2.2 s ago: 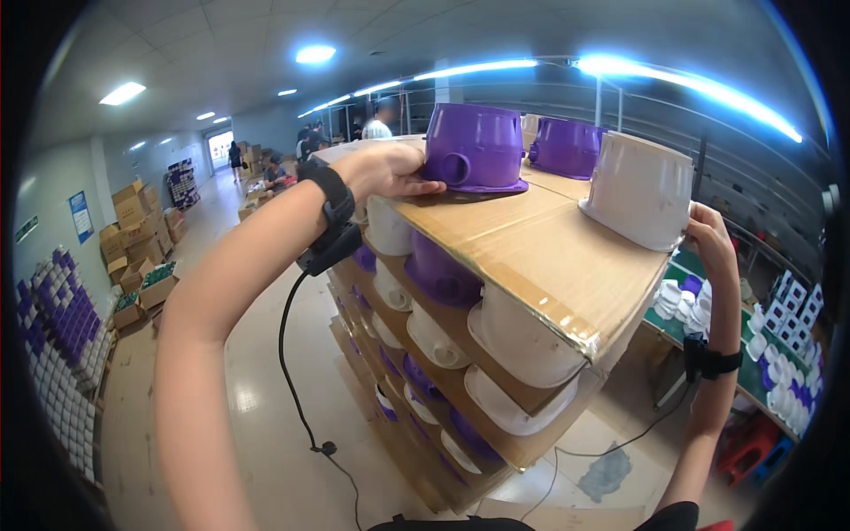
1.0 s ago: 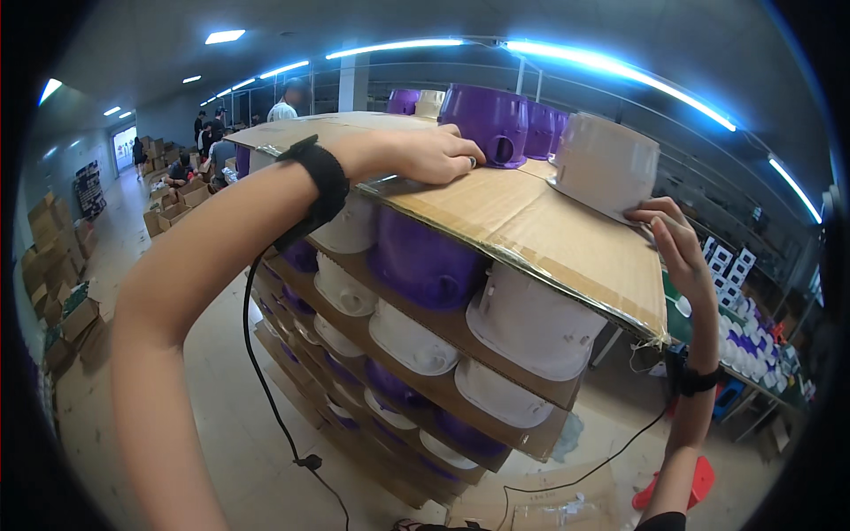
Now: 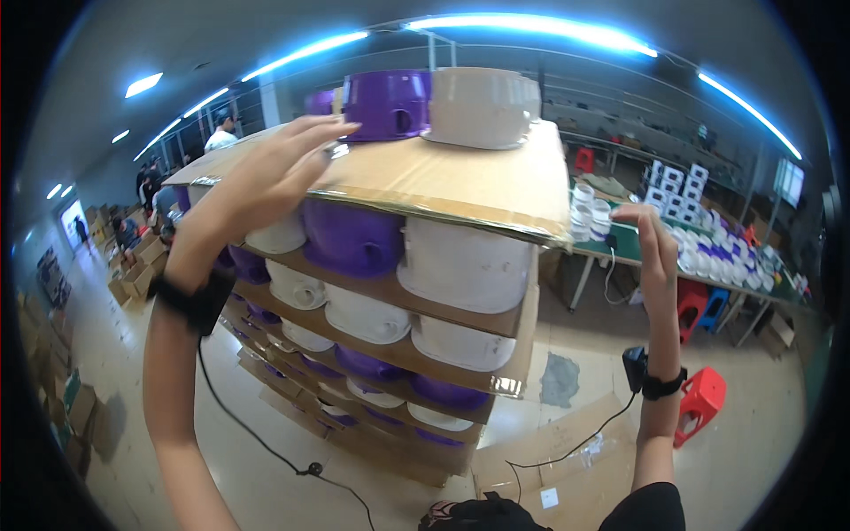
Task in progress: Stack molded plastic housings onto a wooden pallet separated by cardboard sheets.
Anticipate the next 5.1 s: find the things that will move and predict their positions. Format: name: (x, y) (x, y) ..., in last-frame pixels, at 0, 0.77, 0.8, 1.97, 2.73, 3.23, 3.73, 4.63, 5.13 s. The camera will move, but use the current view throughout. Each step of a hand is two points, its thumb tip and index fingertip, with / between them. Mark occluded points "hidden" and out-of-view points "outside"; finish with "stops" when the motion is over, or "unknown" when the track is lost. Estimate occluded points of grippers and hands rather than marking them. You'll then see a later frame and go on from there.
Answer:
purple plastic housing: (386, 105) (388, 102) (393, 103) (418, 101) (418, 101) (418, 101) (418, 101) hidden hidden
white plastic housing: (529, 100) (529, 100) (529, 100) (529, 100) (497, 110) (493, 111) (468, 95) (468, 95) hidden
left hand: (322, 156)/(350, 129) (386, 127)/(393, 111) (387, 132)/(394, 115) (402, 151)/(415, 142) (400, 152)/(417, 143) (398, 152)/(414, 143) (181, 336)/(198, 309) (608, 314)/(613, 320) (610, 248)/(614, 253)
right hand: (647, 217)/(622, 221) (564, 148)/(555, 139) (550, 140)/(542, 134) (538, 105)/(534, 98) (497, 93)/(494, 89) (502, 95)/(504, 94) (617, 188)/(617, 169) (656, 324)/(657, 319) (657, 258)/(656, 257)

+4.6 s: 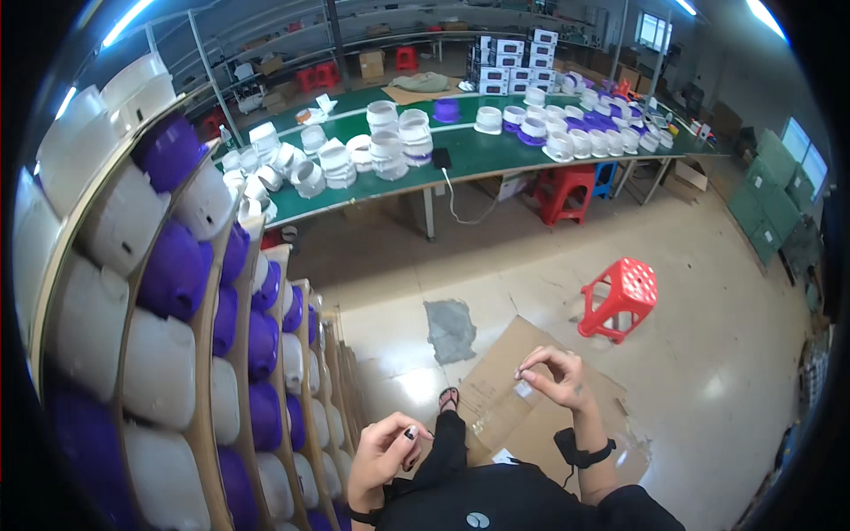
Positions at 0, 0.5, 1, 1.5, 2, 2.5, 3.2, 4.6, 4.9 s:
purple plastic housing: (446, 110) (446, 110) (446, 110) (446, 110) (470, 113) (465, 100) (482, 113) (288, 193) (287, 171)
white plastic housing: hidden (326, 143) (326, 143) (326, 143) (326, 143) (326, 143) (326, 143) (369, 145) (379, 146)
left hand: (409, 431)/(422, 436) (407, 232)/(417, 238) (462, 119)/(467, 124) (452, 82)/(455, 80) (461, 105)/(454, 117) (457, 102)/(454, 106) (473, 113)/(469, 122) (313, 188)/(306, 184) (312, 167)/(306, 164)
right hand: (524, 376)/(524, 368) (508, 208)/(505, 205) (520, 122)/(518, 122) (514, 79)/(510, 82) (481, 107)/(485, 117) (477, 92)/(477, 101) (492, 99)/(488, 106) (362, 121)/(363, 130) (367, 126)/(369, 135)

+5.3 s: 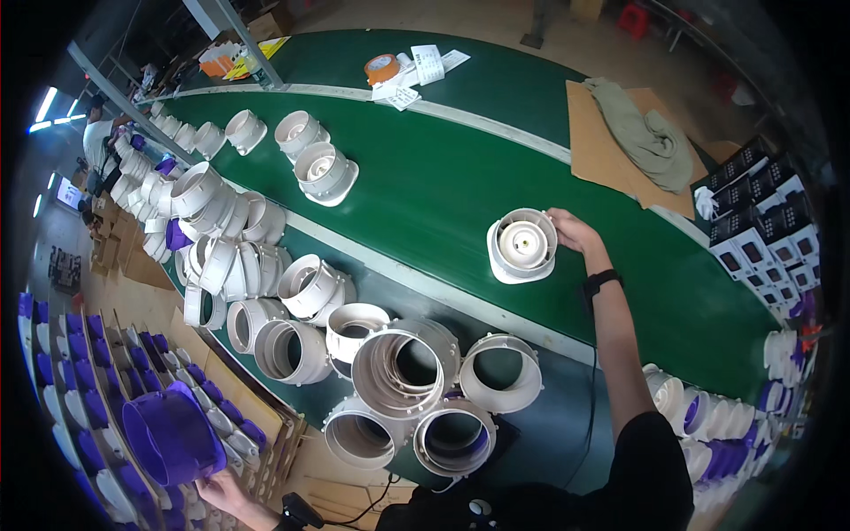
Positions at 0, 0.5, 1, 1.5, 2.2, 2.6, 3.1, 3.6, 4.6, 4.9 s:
purple plastic housing: (174, 434) (211, 500) outside hidden hidden hidden hidden hidden hidden hidden
white plastic housing: (522, 246) (596, 260) outside outside outside outside outside outside hidden hidden
left hand: (192, 470)/(187, 454) (233, 523)/(224, 507) outside unknown
right hand: (541, 222)/(535, 222) (623, 248)/(615, 239) (547, 495)/(528, 486) outside outside outside outside outside unknown

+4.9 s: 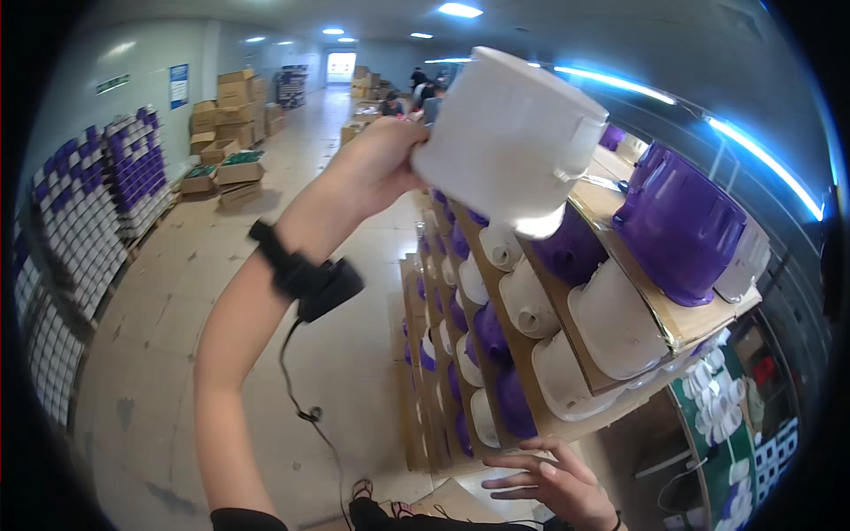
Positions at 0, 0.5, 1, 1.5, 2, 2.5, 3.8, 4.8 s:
white plastic housing: (510, 139) (602, 146) (624, 160) (630, 167) (633, 167) (607, 140) hidden hidden
left hand: (443, 129)/(463, 136) (570, 139)/(584, 148) (591, 153)/(583, 164) (591, 161)/(582, 163) (594, 161)/(578, 160) (390, 234)/(409, 242) (731, 495)/(725, 500) (780, 415)/(782, 418)
right hand: (548, 472)/(528, 448) (499, 451)/(500, 426) (491, 483)/(506, 457) (475, 529)/(506, 511) outside outside/(540, 528) unknown

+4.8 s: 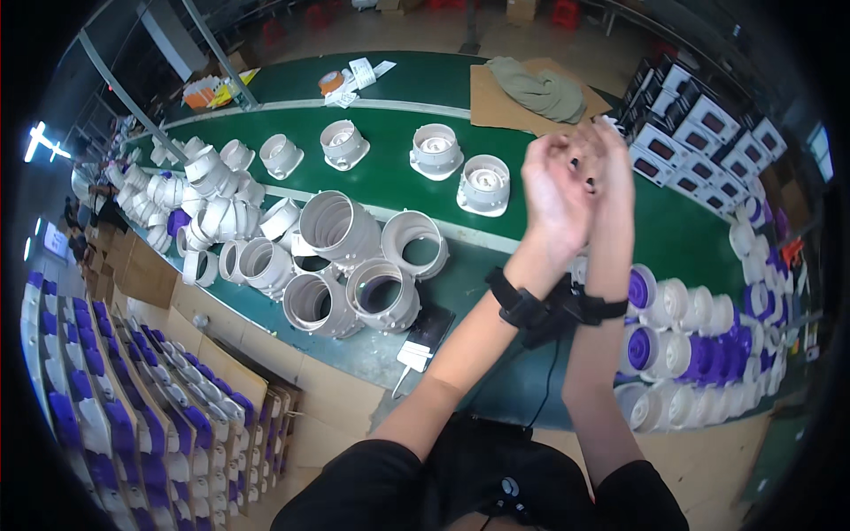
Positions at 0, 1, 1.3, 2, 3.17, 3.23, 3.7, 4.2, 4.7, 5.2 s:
white plastic housing: (485, 186) (528, 183) (537, 183) (559, 192) (551, 147) (544, 140) (367, 206) (299, 215) (317, 202) (294, 223)
white plastic housing: (436, 151) (436, 151) (436, 151) (436, 151) hidden hidden (539, 157) (558, 165) (581, 168) (580, 177)
left hand: (548, 138)/(567, 143) (501, 202)/(502, 208) (510, 201)/(510, 206) (532, 210)/(527, 213) (518, 182)/(519, 176) (505, 178)/(506, 172) (334, 242)/(343, 224) (268, 255)/(280, 234) (282, 241)/(300, 222) (267, 277)/(280, 250)
right hand: (596, 124)/(595, 117) (546, 173)/(548, 183) (558, 182)/(559, 183) (582, 187)/(585, 194) (634, 168)/(597, 168) (625, 169)/(593, 169) (507, 182)/(554, 192) (547, 195)/(574, 207) (583, 209)/(587, 210) (585, 215)/(589, 218)

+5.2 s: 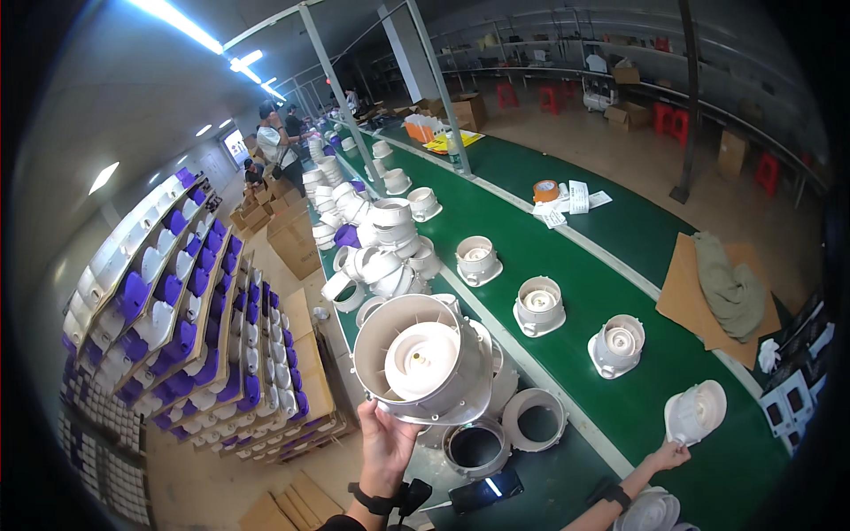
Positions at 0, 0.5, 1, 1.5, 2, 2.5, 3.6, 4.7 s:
white plastic housing: (422, 360) (290, 468) outside hidden (124, 510) (99, 457) (94, 366) (106, 266)
white plastic housing: (695, 413) (626, 475) outside (211, 491) (154, 462) (122, 433) (101, 396) (85, 317)
left hand: (371, 396)/(397, 373) (254, 499)/(274, 478) unknown
right hand: (679, 440)/(682, 444) (650, 478)/(656, 477) outside (234, 521)/(227, 516) (160, 483)/(153, 475) (114, 440)/(113, 429) (105, 410)/(108, 398) (97, 357)/(97, 355)

